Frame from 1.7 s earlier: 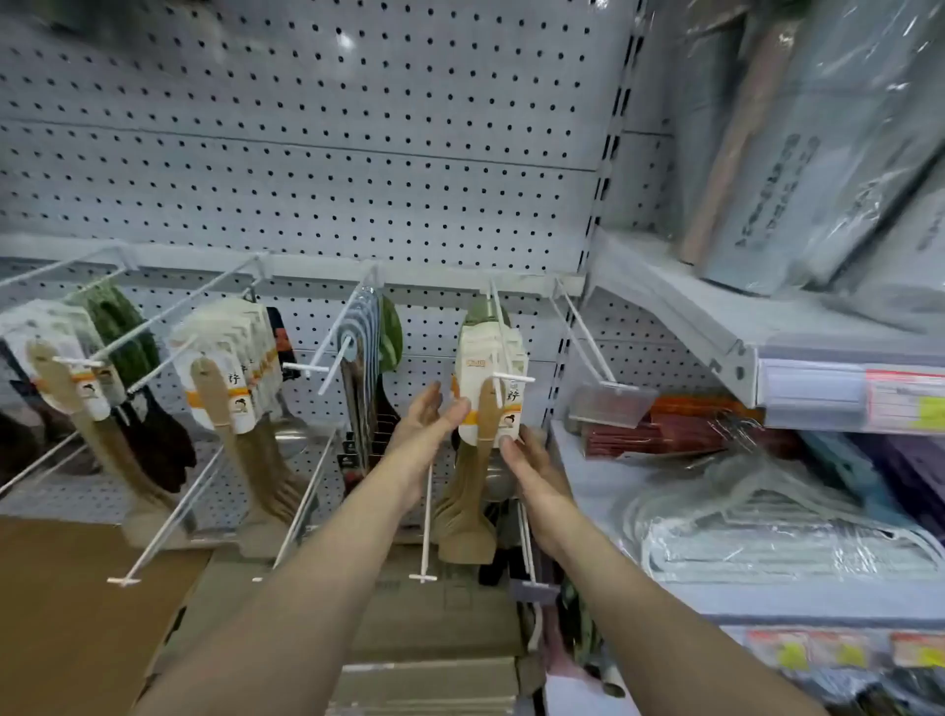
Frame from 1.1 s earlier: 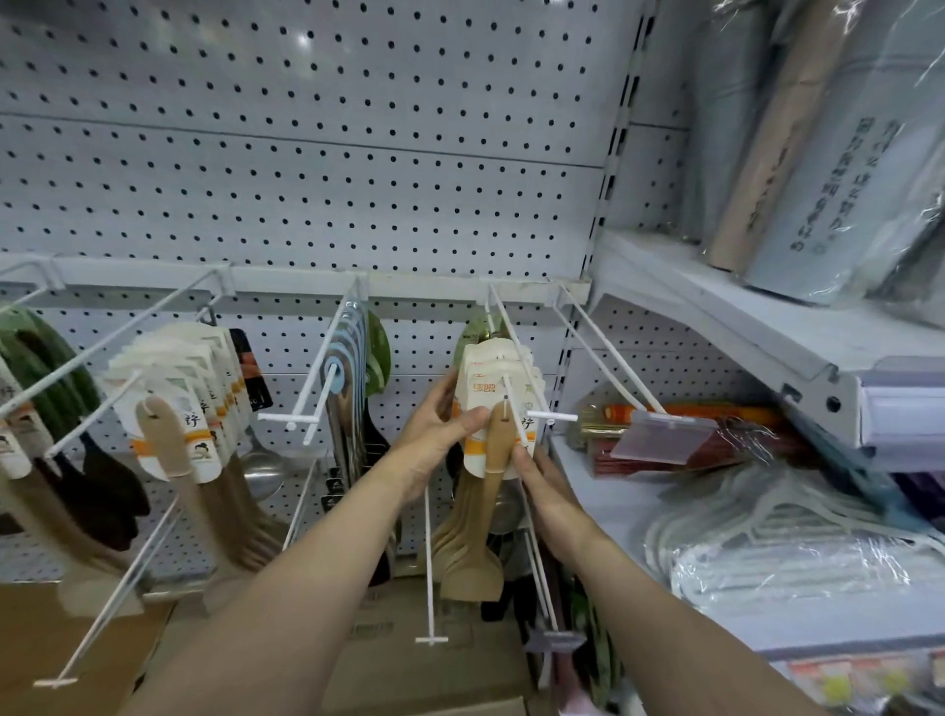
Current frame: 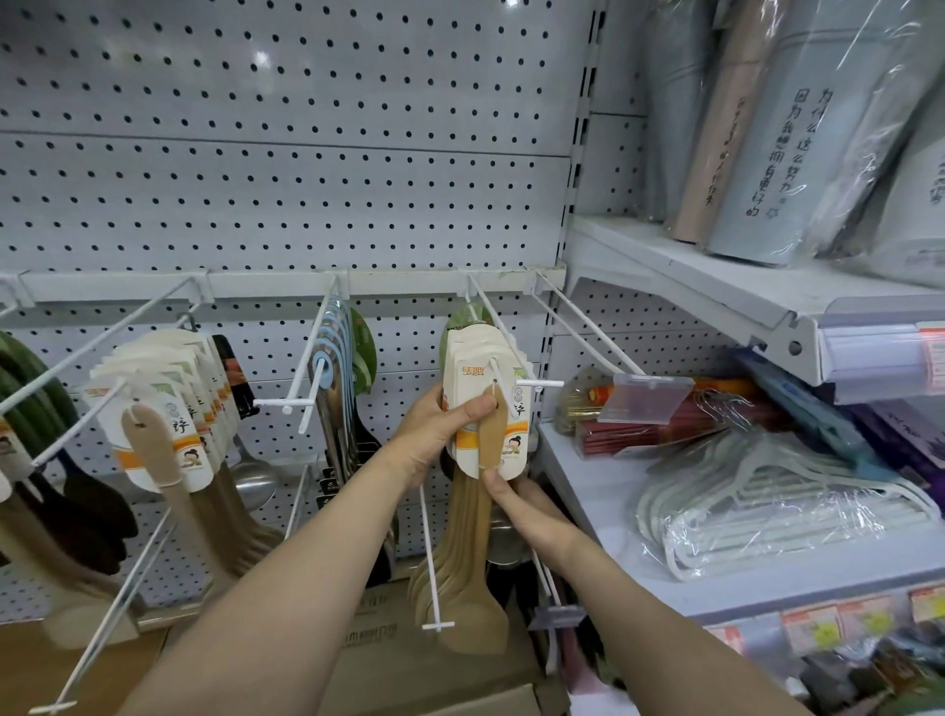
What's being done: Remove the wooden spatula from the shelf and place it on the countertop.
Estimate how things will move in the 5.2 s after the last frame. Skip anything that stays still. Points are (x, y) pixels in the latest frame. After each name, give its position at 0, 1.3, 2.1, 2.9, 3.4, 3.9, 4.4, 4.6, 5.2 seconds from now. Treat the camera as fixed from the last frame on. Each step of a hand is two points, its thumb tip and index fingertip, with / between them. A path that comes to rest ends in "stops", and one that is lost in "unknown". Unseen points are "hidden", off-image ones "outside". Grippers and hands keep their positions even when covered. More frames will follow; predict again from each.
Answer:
bunch of wooden spatulas with white cards: (480, 487) (481, 513) (477, 560) (488, 582) (483, 577) (487, 570) (484, 562) (485, 562) (489, 569)
bunch of steel ladles with black cards: (506, 531) (516, 547) (517, 606) (531, 634) (524, 628) (523, 623) (518, 617) (519, 617) (524, 629)
left hand: (498, 405)/(488, 382) (510, 438)/(487, 396) (521, 480)/(494, 425) (522, 492)/(499, 443) (521, 497)/(493, 427) (525, 494)/(493, 424) stops
right hand: (483, 464)/(479, 458) (486, 505)/(486, 478) (484, 554)/(485, 521) (490, 578)/(491, 538) (484, 578)/(487, 539) (488, 569)/(487, 529) (489, 565)/(484, 526) (488, 564)/(484, 526) (486, 574)/(486, 537)

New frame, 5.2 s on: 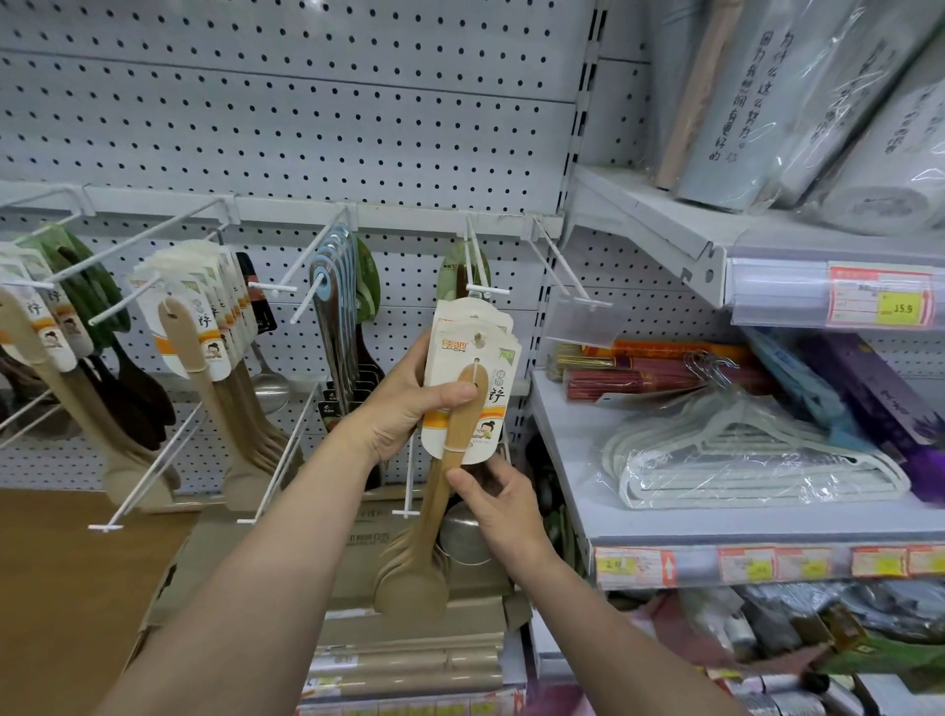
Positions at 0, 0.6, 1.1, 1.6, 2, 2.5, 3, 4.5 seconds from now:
bunch of wooden spatulas with white cards: (446, 464) (449, 474) (452, 495) (452, 505) (417, 573) outside outside hidden
bunch of steel ladles with black cards: (468, 512) (467, 526) (476, 549) (470, 563) (458, 626) outside outside hidden
left hand: (477, 399)/(468, 340) (479, 417)/(469, 354) (489, 422)/(474, 357) (497, 445)/(482, 367) (459, 447)/(430, 387) (195, 533)/(170, 507) outside unknown
right hand: (444, 468)/(453, 444) (449, 489)/(455, 459) (454, 498)/(460, 466) (455, 514)/(460, 483) (421, 550)/(426, 516) (218, 714)/(226, 697) outside unknown

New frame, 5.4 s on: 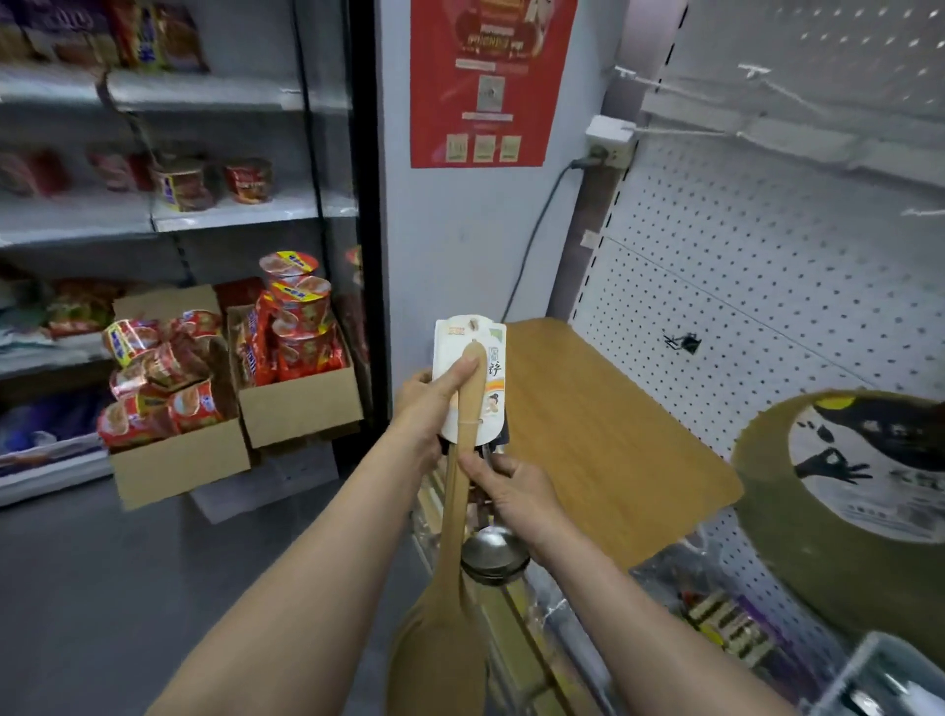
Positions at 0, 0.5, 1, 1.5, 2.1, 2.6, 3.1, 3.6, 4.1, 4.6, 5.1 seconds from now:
bunch of wooden spatulas with white cards: (458, 499) (520, 344) (531, 290) (520, 291) (510, 313) (507, 322) (505, 329) (501, 328) stops
bunch of steel ladles with black cards: (490, 517) (537, 376) (548, 332) (531, 330) (524, 344) (526, 350) (531, 348) (545, 351) (572, 375) (612, 454) (594, 458)
left hand: (478, 357)/(464, 372) (543, 268)/(529, 286) (580, 251)/(572, 272) (579, 270)/(573, 292) (562, 300)/(558, 312) (556, 313)/(553, 322) (550, 316)/(546, 320) (550, 311)/(547, 314) (596, 340)/(582, 340) (641, 433)/(635, 417) (624, 437)/(617, 428)
right hand: (453, 453)/(460, 479) (521, 332)/(525, 358) (544, 293)/(539, 310) (535, 296)/(528, 314) (537, 302)/(523, 331) (548, 320)/(522, 333) (550, 320)/(529, 339) (557, 327)/(534, 347) (582, 343)/(557, 365) (643, 414)/(605, 433) (630, 430)/(602, 446)

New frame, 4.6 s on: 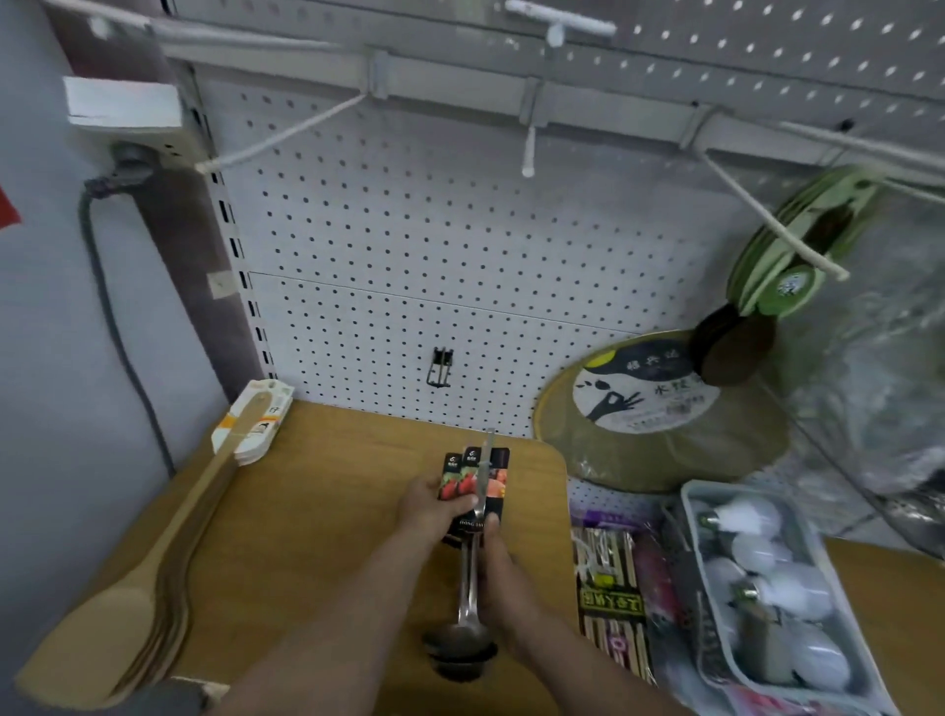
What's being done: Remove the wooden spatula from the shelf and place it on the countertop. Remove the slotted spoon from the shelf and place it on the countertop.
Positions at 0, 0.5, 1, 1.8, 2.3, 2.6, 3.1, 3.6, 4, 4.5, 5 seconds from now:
bunch of steel ladles with black cards: (471, 554) (448, 562) (418, 542) (425, 530) (425, 530) hidden hidden hidden hidden hidden hidden
left hand: (479, 504)/(457, 486) (460, 513)/(440, 501) (425, 495)/(406, 487) (564, 482)/(540, 481) outside outside outside outside outside outside outside
right hand: (488, 509)/(450, 541) (477, 522)/(449, 545) (442, 499)/(436, 523) (605, 513)/(584, 522) outside outside outside outside outside outside outside

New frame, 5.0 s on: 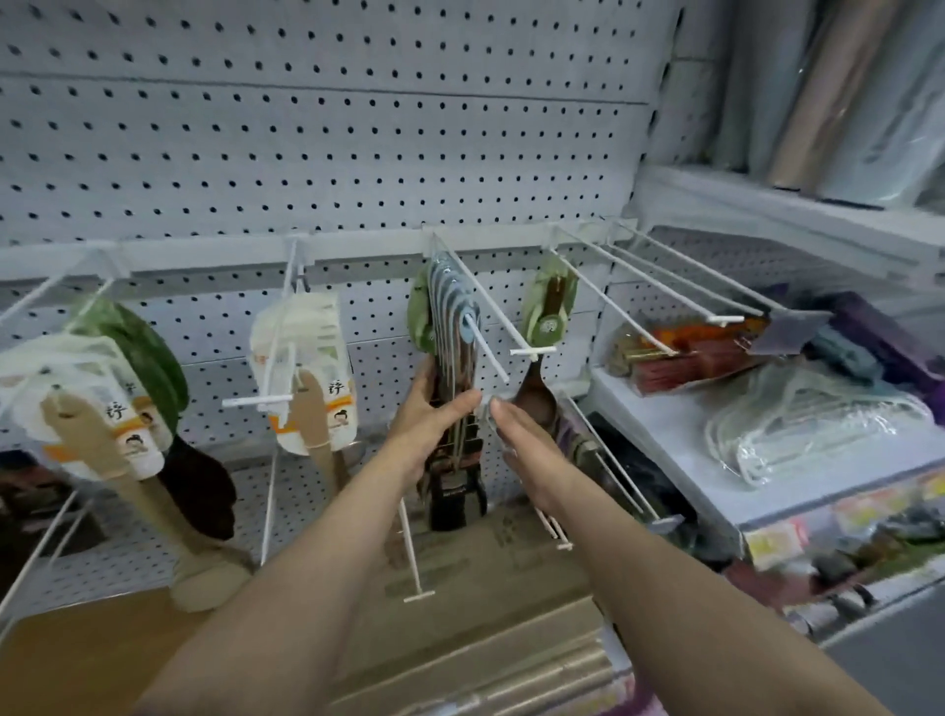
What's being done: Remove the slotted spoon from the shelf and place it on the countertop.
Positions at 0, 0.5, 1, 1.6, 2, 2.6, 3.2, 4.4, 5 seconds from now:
bunch of steel slotted turners with blue-tipped handles: (455, 399) (457, 412) (464, 430) (462, 443) (461, 454) (472, 489) (505, 562) outside hidden
left hand: (489, 385)/(443, 352) (494, 385)/(445, 351) (492, 416)/(462, 373) (503, 420)/(469, 383) (512, 417)/(470, 367) (523, 458)/(483, 400) (580, 543)/(512, 457) unknown
right hand: (489, 396)/(482, 396) (484, 432)/(483, 405) (464, 472)/(475, 419) (466, 491)/(480, 459) (456, 511)/(465, 471) (474, 556)/(473, 506) (513, 656)/(505, 576) unknown

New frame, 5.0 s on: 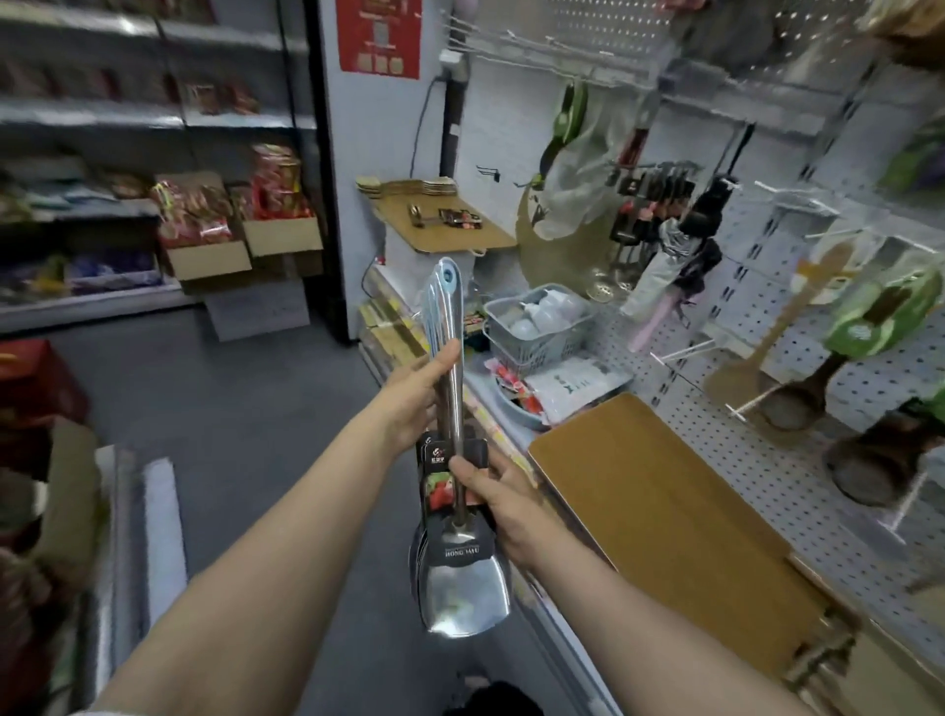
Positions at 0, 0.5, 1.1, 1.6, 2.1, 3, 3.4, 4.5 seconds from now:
bunch of steel slotted turners with blue-tipped handles: (455, 450) (365, 292) (330, 206) (369, 182) (401, 175) (423, 192) (425, 194) (420, 183)
left hand: (463, 343)/(463, 358) (378, 227)/(381, 252) (346, 171)/(346, 188) (391, 149)/(389, 175) (426, 148)/(422, 175) (451, 179)/(445, 197) (450, 177)/(448, 202) (441, 164)/(442, 191)
right hand: (445, 468)/(452, 454) (353, 296)/(365, 307) (318, 203)/(334, 219) (363, 177)/(372, 190) (396, 171)/(407, 189) (422, 189)/(425, 201) (423, 192)/(426, 204) (425, 172)/(430, 189)

